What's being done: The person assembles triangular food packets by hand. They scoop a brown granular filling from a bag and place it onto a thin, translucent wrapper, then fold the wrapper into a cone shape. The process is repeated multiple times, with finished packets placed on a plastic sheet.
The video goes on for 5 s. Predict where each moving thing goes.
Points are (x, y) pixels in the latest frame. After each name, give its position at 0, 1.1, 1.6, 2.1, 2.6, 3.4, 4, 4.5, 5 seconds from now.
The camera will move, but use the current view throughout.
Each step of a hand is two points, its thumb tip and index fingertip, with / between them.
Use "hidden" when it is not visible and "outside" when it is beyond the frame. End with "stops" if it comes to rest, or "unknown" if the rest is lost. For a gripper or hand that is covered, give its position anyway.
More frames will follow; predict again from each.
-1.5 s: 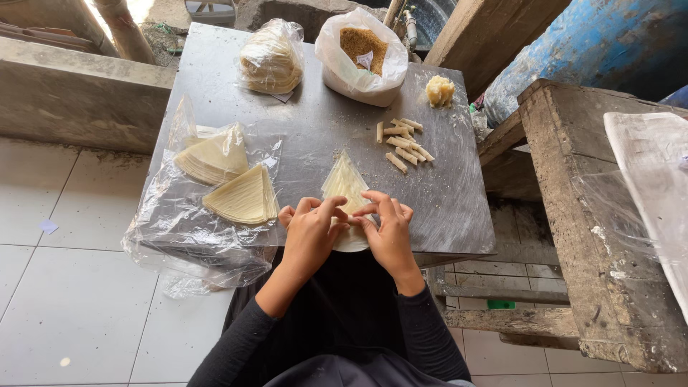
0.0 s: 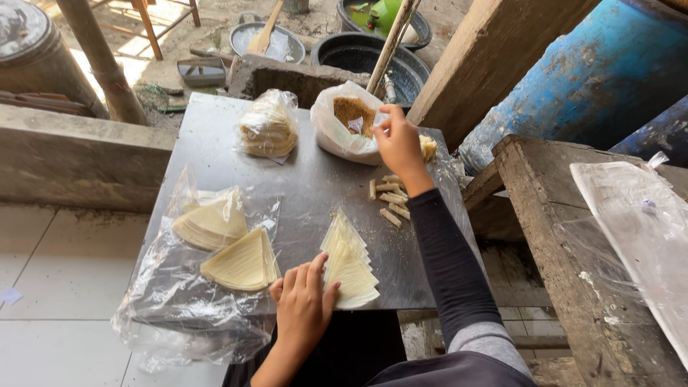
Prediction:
small pale purple scoop: (356, 125) (352, 102) (372, 199) (369, 239) (365, 283) (370, 191) (373, 130) stops
left hand: (336, 284)/(322, 254) (334, 293)/(324, 264) (330, 294)/(320, 266) (329, 296)/(316, 269) (335, 292)/(327, 266) (348, 286)/(348, 264) (352, 285)/(349, 263) (349, 303)/(351, 265) (350, 286)/(349, 260)
right hand: (374, 129)/(381, 109) (362, 104)/(363, 86) (386, 198)/(386, 178) (355, 283)/(337, 275) (373, 282)/(356, 277) (367, 120)/(382, 105) (372, 290)/(387, 271) (359, 290)/(367, 269) (360, 294)/(363, 260)

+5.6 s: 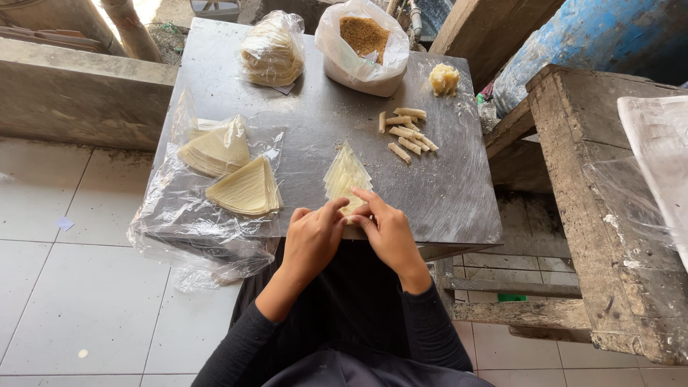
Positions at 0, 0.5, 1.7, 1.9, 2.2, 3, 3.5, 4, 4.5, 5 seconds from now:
thin pale pastry wrapper: (350, 212) (352, 208) (351, 201) (351, 198) (350, 200) (345, 191) (346, 181) (346, 177) (359, 178) (364, 180)
left hand: (344, 219)/(346, 200) (348, 217)/(348, 195) (345, 207)/(343, 196) (344, 203)/(342, 186) (341, 211)/(340, 191) (338, 181)/(323, 150) (337, 189)/(334, 159) (342, 179)/(333, 152) (348, 185)/(337, 154) (351, 188)/(334, 156)
right hand: (355, 215)/(354, 186) (356, 217)/(358, 191) (354, 209)/(357, 189) (352, 204)/(357, 184) (359, 206)/(358, 185) (348, 183)/(361, 158) (349, 190)/(350, 160) (352, 181)/(353, 171) (365, 184)/(363, 178) (378, 178)/(368, 181)

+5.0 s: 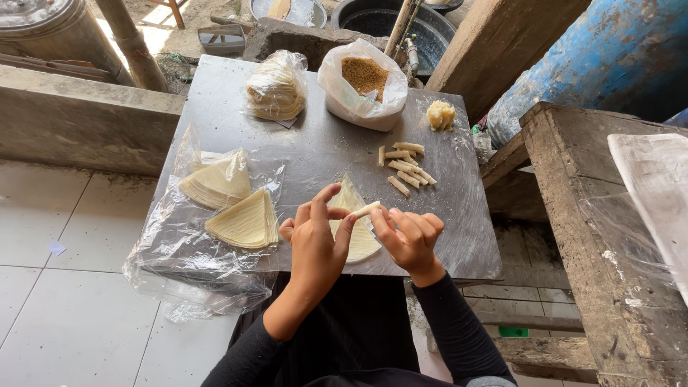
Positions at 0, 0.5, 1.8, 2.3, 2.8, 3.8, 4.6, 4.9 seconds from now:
small pale purple scoop: (371, 95) (371, 95) hidden (385, 111) (354, 237) hidden (365, 88) (361, 89)
thin pale pastry wrapper: (365, 210) (412, 164) hidden hidden hidden hidden hidden hidden
left hand: (352, 218)/(336, 186) (347, 243)/(326, 208) (331, 260)/(318, 230) (328, 259)/(313, 228) (331, 253)/(319, 226) (332, 253)/(319, 225) (330, 257)/(317, 225) (332, 249)/(317, 221)
right hand: (378, 208)/(370, 211) (407, 168)/(415, 146) (373, 73)/(370, 56) (409, 112)/(416, 95) (370, 231)/(364, 217) (375, 245)/(361, 235) (387, 81)/(390, 63) (398, 99)/(397, 77)

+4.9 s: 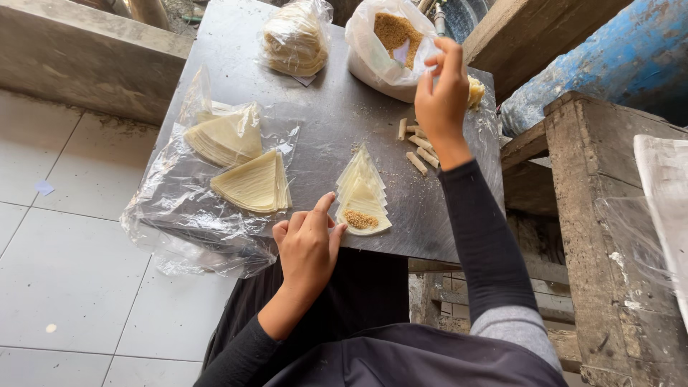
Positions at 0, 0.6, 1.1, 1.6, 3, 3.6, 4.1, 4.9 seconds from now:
left hand: (342, 224)/(330, 194) (354, 223)/(353, 195) (354, 229)/(361, 199) (354, 222)/(358, 191) (353, 216)/(358, 191) (358, 209)/(355, 176) (356, 214)/(366, 185) (355, 202)/(355, 181)
right hand: (430, 70)/(435, 43) (383, 225)/(394, 206) (366, 223)/(371, 203) (364, 229)/(374, 193) (364, 222)/(370, 190) (363, 208)/(366, 181) (370, 216)/(381, 185) (368, 206)/(374, 180)

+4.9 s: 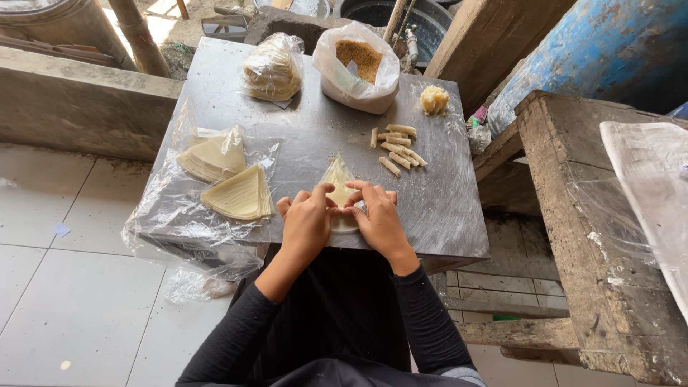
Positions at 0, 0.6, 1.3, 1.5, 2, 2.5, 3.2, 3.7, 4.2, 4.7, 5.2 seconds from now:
thin pale pastry wrapper: (341, 201) (341, 197) (336, 194) (337, 194) (335, 193) (336, 194) (334, 194) (340, 194) (348, 186) (373, 134) (406, 43)
left hand: (333, 206)/(331, 187) (333, 200)/(332, 182) (331, 201)/(321, 181) (332, 201)/(329, 183) (333, 198)/(328, 178) (334, 206)/(323, 184) (324, 199)/(323, 173) (324, 195)/(321, 172) (339, 190)/(324, 162) (372, 146)/(358, 112) (408, 51)/(383, 5)
right hand: (346, 209)/(348, 184) (345, 202)/(346, 183) (340, 201)/(343, 182) (342, 202)/(343, 182) (339, 200)/(341, 181) (342, 201)/(349, 180) (339, 195)/(338, 173) (338, 203)/(344, 169) (354, 192)/(352, 177) (381, 143)/(402, 113) (448, 125)/(437, 119)

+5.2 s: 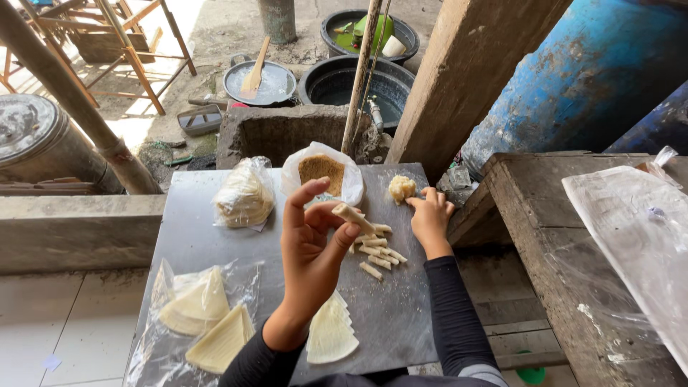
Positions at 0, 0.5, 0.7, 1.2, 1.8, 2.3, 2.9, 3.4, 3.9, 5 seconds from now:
thin pale pastry wrapper: (354, 218) (353, 218) (354, 222) (358, 242) (354, 254) (360, 252) (358, 246) (353, 247) (383, 232) hidden
left hand: (357, 226)/(326, 185) (355, 228)/(325, 186) (357, 231)/(327, 189) (359, 253)/(327, 205) (354, 263)/(325, 212) (356, 261)/(328, 211) (360, 258)/(321, 216) (358, 256)/(313, 215) (320, 298)/(292, 256) outside/(262, 316)
right hand: (419, 207)/(407, 201) (416, 204)/(409, 191) (393, 235)/(392, 225) (380, 245)/(373, 242) (399, 244)/(369, 249) (388, 242)/(397, 219) (394, 252)/(411, 229) (389, 258)/(412, 241) (391, 233)/(396, 210) (394, 167)/(402, 147)

